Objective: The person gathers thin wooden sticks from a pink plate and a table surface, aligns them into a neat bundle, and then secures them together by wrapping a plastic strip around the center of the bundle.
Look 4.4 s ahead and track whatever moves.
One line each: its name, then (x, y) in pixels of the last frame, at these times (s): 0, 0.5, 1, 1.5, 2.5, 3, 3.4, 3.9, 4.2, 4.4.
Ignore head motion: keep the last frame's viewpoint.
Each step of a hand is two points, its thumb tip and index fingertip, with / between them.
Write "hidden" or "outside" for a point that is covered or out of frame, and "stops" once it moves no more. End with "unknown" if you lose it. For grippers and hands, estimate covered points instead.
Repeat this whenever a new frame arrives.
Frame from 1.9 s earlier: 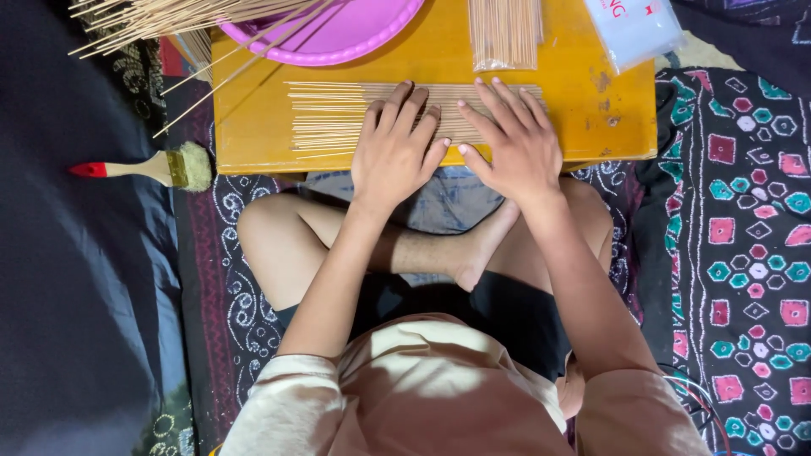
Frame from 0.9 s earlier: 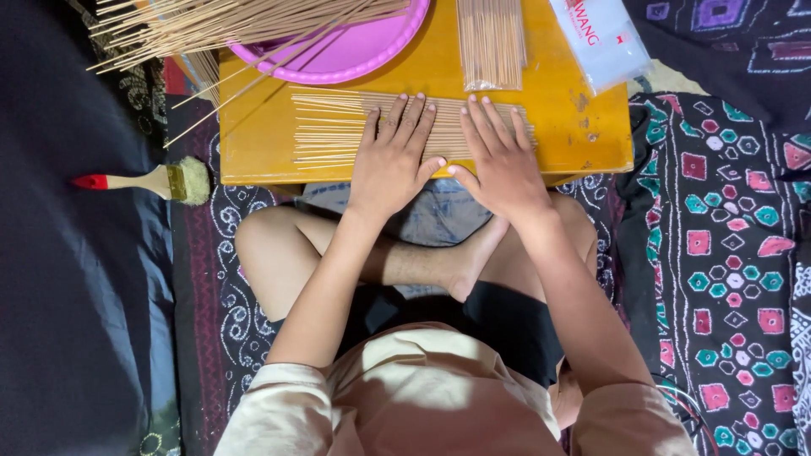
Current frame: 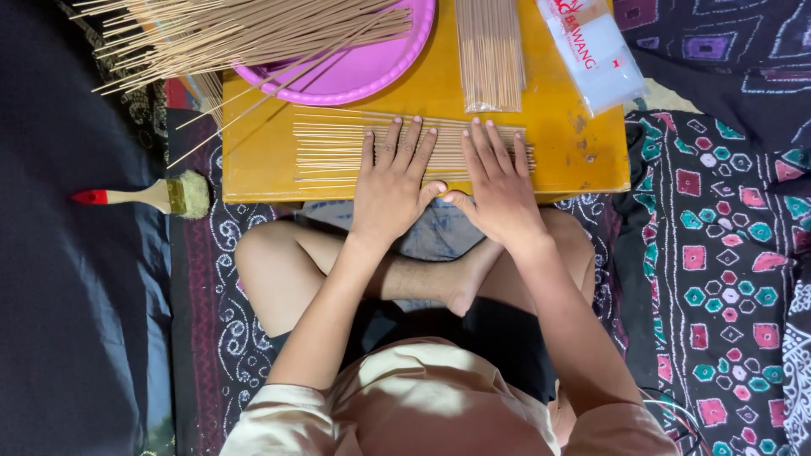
left hand: (450, 185)/(435, 127) (447, 177)/(430, 125) (442, 176)/(429, 128) (444, 173)/(429, 124) (440, 173)/(429, 137) (426, 168)/(419, 162) (430, 177)/(425, 175) (428, 175)/(419, 174) (431, 173)/(420, 170) (431, 170)/(427, 165)
right hand: (441, 197)/(463, 135) (439, 186)/(461, 128) (445, 185)/(461, 133) (442, 179)/(461, 129) (445, 172)/(451, 134) (475, 161)/(467, 150) (453, 180)/(456, 174) (454, 176)/(455, 172) stops

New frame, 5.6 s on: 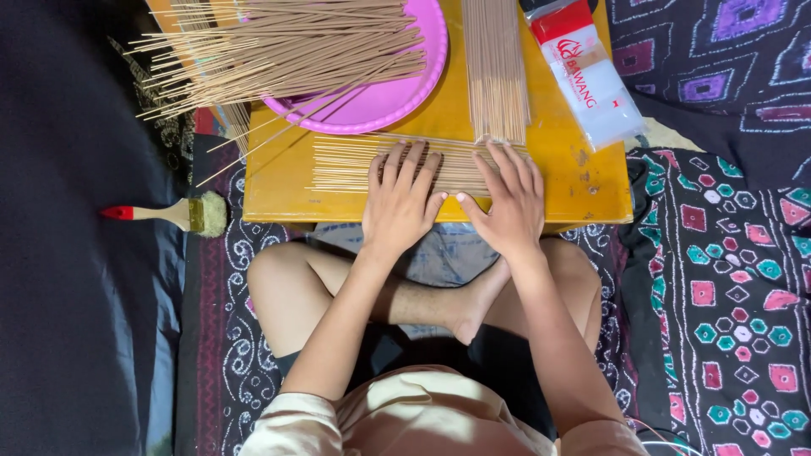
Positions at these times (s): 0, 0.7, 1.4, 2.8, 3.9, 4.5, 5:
bundle of thin wooden sticks: (422, 166) (425, 167) (423, 169) (415, 184) (426, 183) stops
left hand: (445, 189)/(438, 152) (458, 195)/(435, 139) (455, 192)/(434, 144) (455, 192)/(424, 177) (456, 197)/(426, 179) (458, 200)/(430, 178) (458, 203)/(433, 175)
right hand: (460, 190)/(474, 156) (459, 190)/(474, 151) (458, 189)/(474, 152) (465, 201)/(473, 176) (464, 201)/(479, 189) (470, 204)/(479, 194) (473, 203)/(478, 190)

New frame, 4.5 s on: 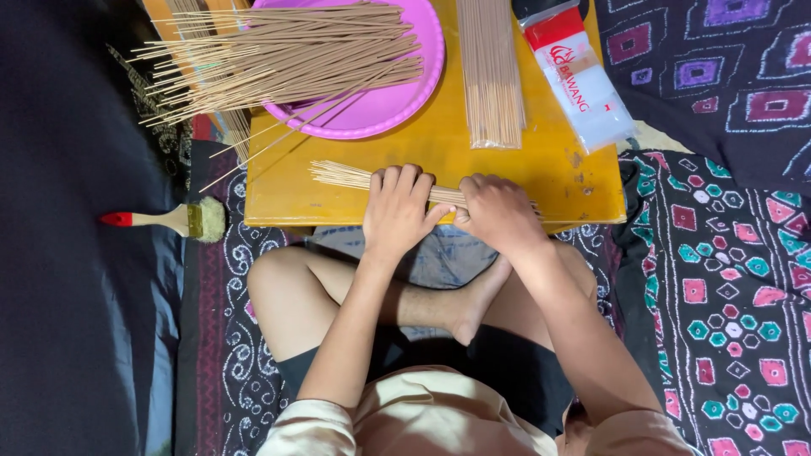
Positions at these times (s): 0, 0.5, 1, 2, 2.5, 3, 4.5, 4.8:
bundle of thin wooden sticks: (424, 191) (423, 191) (421, 194) (401, 195) (393, 195) (413, 191) (330, 128) (333, 129)
left hand: (454, 206)/(427, 184) (454, 209)/(429, 182) (428, 195)/(424, 182) (417, 179)/(410, 186) (419, 178)/(409, 189) (422, 184)/(407, 182) (343, 138)/(314, 123) (343, 141)/(316, 128)
right hand: (466, 209)/(475, 200) (469, 208)/(474, 196) (473, 204)/(466, 194) (569, 170)/(520, 149) (465, 228)/(459, 199) (500, 215)/(505, 191) (417, 179)/(404, 132) (404, 146)/(415, 87)

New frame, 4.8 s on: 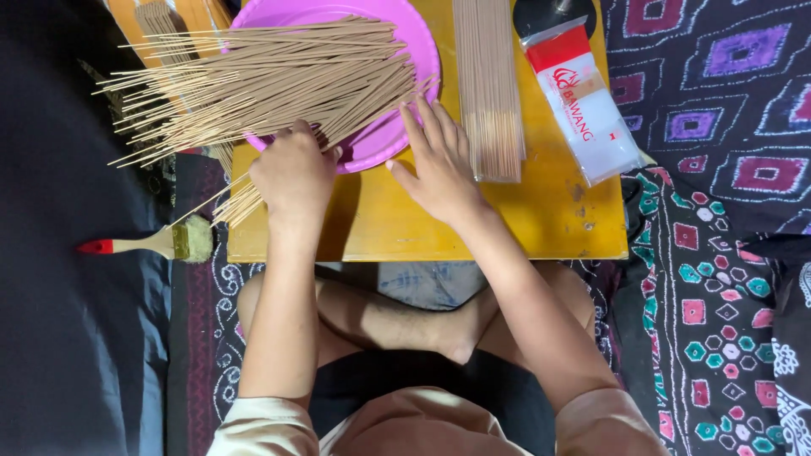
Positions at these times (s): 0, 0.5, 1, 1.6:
clear plastic packet of sticks: (488, 91) (488, 91) (488, 91) (480, 148)
left hand: (329, 158)/(302, 145) (354, 159)/(315, 141) (442, 191)/(427, 182) (456, 210)/(442, 204)
right hand: (391, 164)/(402, 106) (428, 165)/(417, 141) (516, 168)/(536, 147) (461, 237)/(478, 211)

